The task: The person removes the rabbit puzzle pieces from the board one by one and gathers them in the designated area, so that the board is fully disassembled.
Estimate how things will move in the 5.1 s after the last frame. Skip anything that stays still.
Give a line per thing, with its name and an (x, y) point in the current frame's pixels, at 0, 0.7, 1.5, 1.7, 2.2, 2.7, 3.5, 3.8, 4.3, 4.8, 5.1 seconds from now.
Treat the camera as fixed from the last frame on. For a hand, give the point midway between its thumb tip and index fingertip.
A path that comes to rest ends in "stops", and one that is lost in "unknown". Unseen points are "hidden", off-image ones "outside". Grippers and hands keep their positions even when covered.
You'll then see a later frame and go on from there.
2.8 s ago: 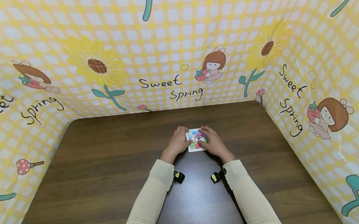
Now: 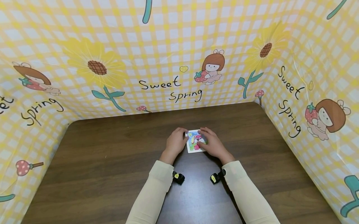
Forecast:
blue and yellow corner puzzle piece: (190, 134) (190, 134) (190, 134) (190, 134) (188, 134) (176, 135) (145, 147) (135, 150) (128, 149) (126, 150) (125, 150)
left hand: (182, 134) (182, 134) (182, 133) (182, 133) (179, 133) (167, 134) (137, 145) (128, 148) (120, 148) (119, 149) (117, 149)

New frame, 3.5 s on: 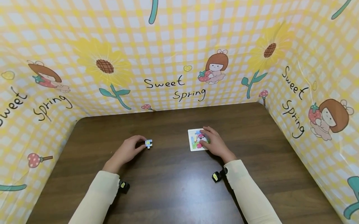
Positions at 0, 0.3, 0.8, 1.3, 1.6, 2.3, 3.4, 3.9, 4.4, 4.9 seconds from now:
blue and yellow corner puzzle piece: (149, 144) (140, 146) (132, 146) (131, 147) stops
left hand: (141, 142) (132, 145) (125, 145) (123, 146) (122, 146) (122, 147) (122, 146) (133, 135) (167, 130) (186, 130)

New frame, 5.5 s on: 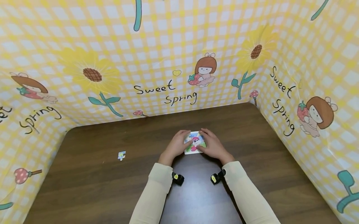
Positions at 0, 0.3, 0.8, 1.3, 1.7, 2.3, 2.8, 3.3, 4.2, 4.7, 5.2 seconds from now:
blue and pink edge puzzle piece: (195, 136) (195, 136) (195, 136) (195, 136) (195, 136) (195, 136) (195, 136) (195, 136) (193, 135) (193, 135) (187, 134)
left hand: (186, 135) (185, 136) (185, 138) (185, 138) (185, 138) (185, 138) (185, 138) (184, 137) (184, 136) (184, 135) (178, 135)

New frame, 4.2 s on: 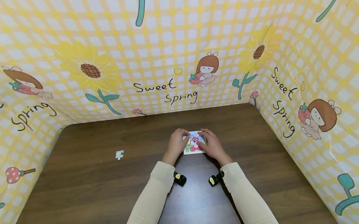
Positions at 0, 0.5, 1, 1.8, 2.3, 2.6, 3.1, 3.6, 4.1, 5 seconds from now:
blue and pink edge puzzle piece: (194, 135) (193, 135) (188, 134) (161, 142) (151, 149) stops
left hand: (183, 136) (184, 135) (177, 134) (152, 142) (141, 148) stops

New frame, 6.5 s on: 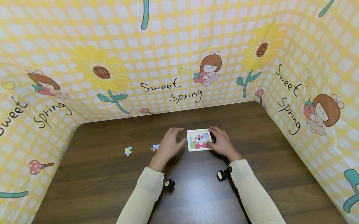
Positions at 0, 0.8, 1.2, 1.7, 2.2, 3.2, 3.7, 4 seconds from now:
left hand: (179, 134) (196, 134) stops

